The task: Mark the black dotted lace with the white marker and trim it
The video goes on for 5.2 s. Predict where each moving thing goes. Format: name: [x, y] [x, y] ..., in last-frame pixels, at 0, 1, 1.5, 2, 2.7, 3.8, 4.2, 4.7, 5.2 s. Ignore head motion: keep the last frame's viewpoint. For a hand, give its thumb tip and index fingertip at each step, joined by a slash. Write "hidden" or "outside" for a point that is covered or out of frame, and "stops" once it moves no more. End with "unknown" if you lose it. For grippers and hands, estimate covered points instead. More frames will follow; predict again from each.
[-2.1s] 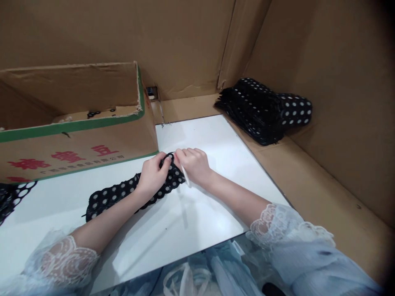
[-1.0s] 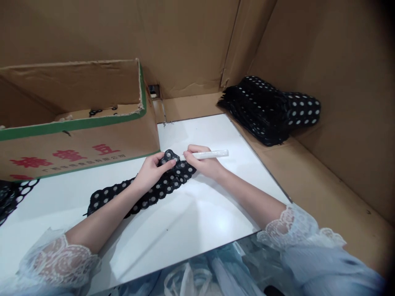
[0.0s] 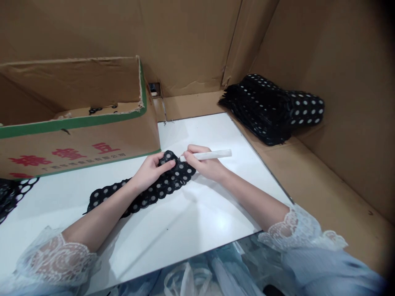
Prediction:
white marker: [207, 155] [189, 166] [193, 172] [194, 171] [205, 157] [206, 152] [206, 154] [201, 160] [192, 168]
left hand: [176, 162]/[175, 163] [176, 160]/[176, 158] [171, 155]/[173, 154] [169, 154]/[170, 153] [178, 162]/[178, 159] [175, 162]/[173, 164] [178, 164]/[172, 167] [177, 163]/[174, 167] [176, 161]/[174, 164]
right hand: [186, 153]/[196, 161] [180, 151]/[182, 156] [181, 158]/[182, 164] [182, 155]/[184, 163] [188, 150]/[196, 158] [187, 151]/[184, 159] [186, 153]/[193, 163] [182, 158]/[188, 165] [180, 153]/[183, 160]

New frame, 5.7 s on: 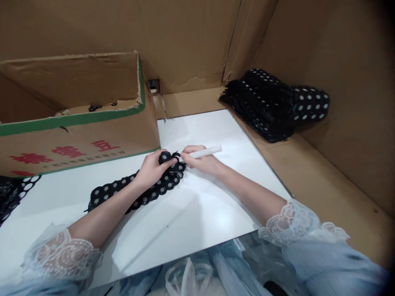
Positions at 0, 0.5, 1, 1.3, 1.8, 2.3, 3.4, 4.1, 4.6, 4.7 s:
black dotted lace strip: [146, 193] [147, 193] [146, 193] [145, 193] [146, 196] [147, 192] [130, 184] stops
white marker: [202, 153] [207, 147] [206, 149] [206, 153] [193, 165] [226, 141] [205, 148] stops
left hand: [176, 160]/[170, 163] [174, 155]/[170, 162] [178, 159]/[172, 161] [178, 158]/[174, 161] [176, 158]/[171, 162] [176, 156]/[173, 154] [177, 166]/[173, 156] [178, 166]/[178, 157] [171, 160]/[174, 160] [176, 163]/[176, 160]
right hand: [183, 154]/[189, 164] [187, 148]/[193, 156] [185, 148]/[191, 156] [185, 152]/[186, 159] [178, 153]/[182, 156] [204, 132]/[202, 141] [177, 156]/[182, 157] [178, 162]/[183, 159] [178, 166]/[185, 158] [178, 169]/[184, 159]

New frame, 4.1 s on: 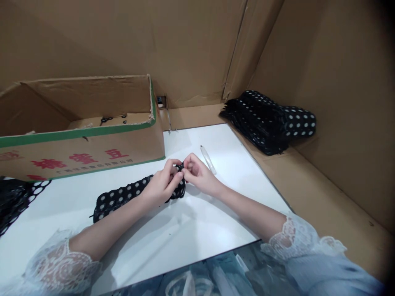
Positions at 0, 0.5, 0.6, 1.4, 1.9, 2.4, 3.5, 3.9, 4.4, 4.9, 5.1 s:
black dotted lace strip: [137, 189] [136, 189] [136, 189] [138, 192] [139, 197] [153, 195] [140, 195] [145, 194] [157, 196] [135, 189] [136, 189]
small black lace scrap: hidden hidden hidden hidden hidden [154, 158] [179, 175] [83, 88] hidden hidden hidden
left hand: [182, 174]/[182, 167] [176, 168]/[178, 169] [180, 172]/[180, 169] [175, 169]/[175, 171] [181, 174]/[181, 174] [154, 156]/[159, 162] [180, 176]/[182, 178] [73, 78]/[91, 84] [168, 158]/[164, 155] [177, 180]/[182, 175] [174, 181]/[180, 171]
right hand: [183, 171]/[187, 168] [182, 175]/[189, 167] [182, 177]/[188, 168] [183, 168]/[182, 167] [183, 168]/[186, 163] [186, 165]/[181, 167] [183, 176]/[180, 169] [185, 167]/[191, 165] [182, 168]/[188, 170] [179, 180]/[179, 177] [182, 179]/[179, 178]

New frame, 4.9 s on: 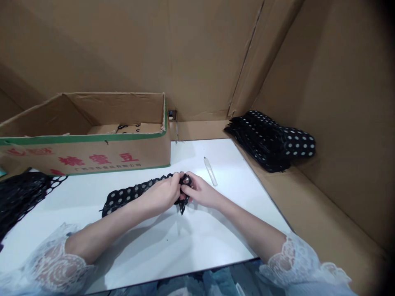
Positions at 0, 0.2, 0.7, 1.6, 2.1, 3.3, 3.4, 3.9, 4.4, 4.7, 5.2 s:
black dotted lace strip: [141, 191] [141, 190] [161, 200] [166, 201] [144, 195] [141, 197] [141, 198] [159, 200] [143, 194] [147, 197] [144, 191]
left hand: [179, 186]/[184, 183] [176, 187]/[183, 178] [161, 168]/[167, 163] [165, 176]/[171, 172] [171, 191]/[177, 190] [174, 190]/[176, 190] [173, 189]/[176, 189] [163, 177]/[166, 179] [170, 196]/[174, 192] [178, 200]/[179, 195] [175, 194]/[176, 191]
right hand: [181, 187]/[181, 184] [183, 186]/[181, 185] [187, 188]/[183, 185] [189, 183]/[189, 176] [179, 183]/[187, 180] [173, 194]/[181, 188] [173, 193]/[181, 187] [174, 189]/[181, 184] [174, 188]/[177, 190] [175, 187]/[180, 185] [177, 187]/[184, 183]

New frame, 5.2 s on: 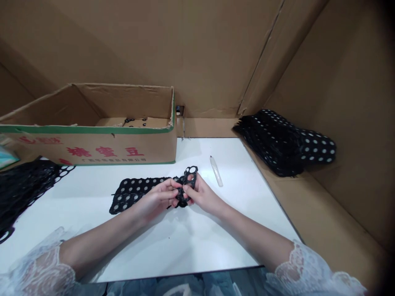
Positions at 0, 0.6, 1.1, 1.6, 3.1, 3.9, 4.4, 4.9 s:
black dotted lace strip: [148, 187] [157, 194] [173, 200] [152, 182] [172, 196] [150, 187] stops
left hand: [180, 192]/[181, 189] [104, 98]/[110, 89] [183, 185]/[184, 175] [178, 193]/[185, 183] [172, 172]/[171, 174] [176, 176]/[178, 182] [175, 181]/[178, 185] [176, 183]/[179, 187]
right hand: [182, 185]/[190, 182] [195, 185]/[193, 182] [189, 176]/[192, 180] [183, 188]/[184, 186] [188, 177]/[189, 180] [185, 179]/[190, 181] [182, 182]/[188, 185] [184, 185]/[188, 185]

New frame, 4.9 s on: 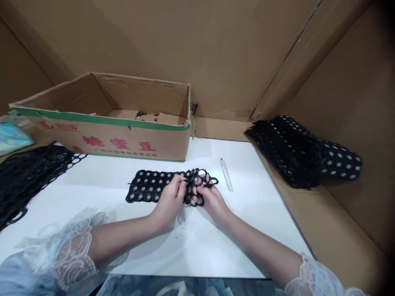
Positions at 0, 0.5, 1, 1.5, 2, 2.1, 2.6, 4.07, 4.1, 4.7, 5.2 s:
black dotted lace strip: [162, 184] [163, 185] [175, 185] [163, 178] [167, 179] [169, 180] [171, 179] [183, 193] [182, 191] [180, 189] [178, 189]
small black lace scrap: hidden hidden [159, 154] hidden hidden hidden hidden [180, 169] [171, 160] [135, 98] hidden
left hand: [187, 183]/[189, 188] [187, 183]/[189, 190] [161, 154]/[166, 159] [185, 184]/[189, 180] [189, 181]/[193, 182] [188, 180]/[193, 185] [188, 189]/[192, 185] [171, 158]/[175, 167] [163, 151]/[168, 160] [134, 99]/[128, 101] [142, 96]/[137, 96]
right hand: [196, 186]/[199, 186] [194, 188]/[199, 186] [197, 181]/[200, 185] [183, 200]/[185, 198] [192, 187]/[191, 193] [193, 186]/[196, 195] [190, 192]/[197, 194] [199, 180]/[200, 188] [200, 179]/[201, 188] [197, 185]/[200, 189] [197, 188]/[200, 182]

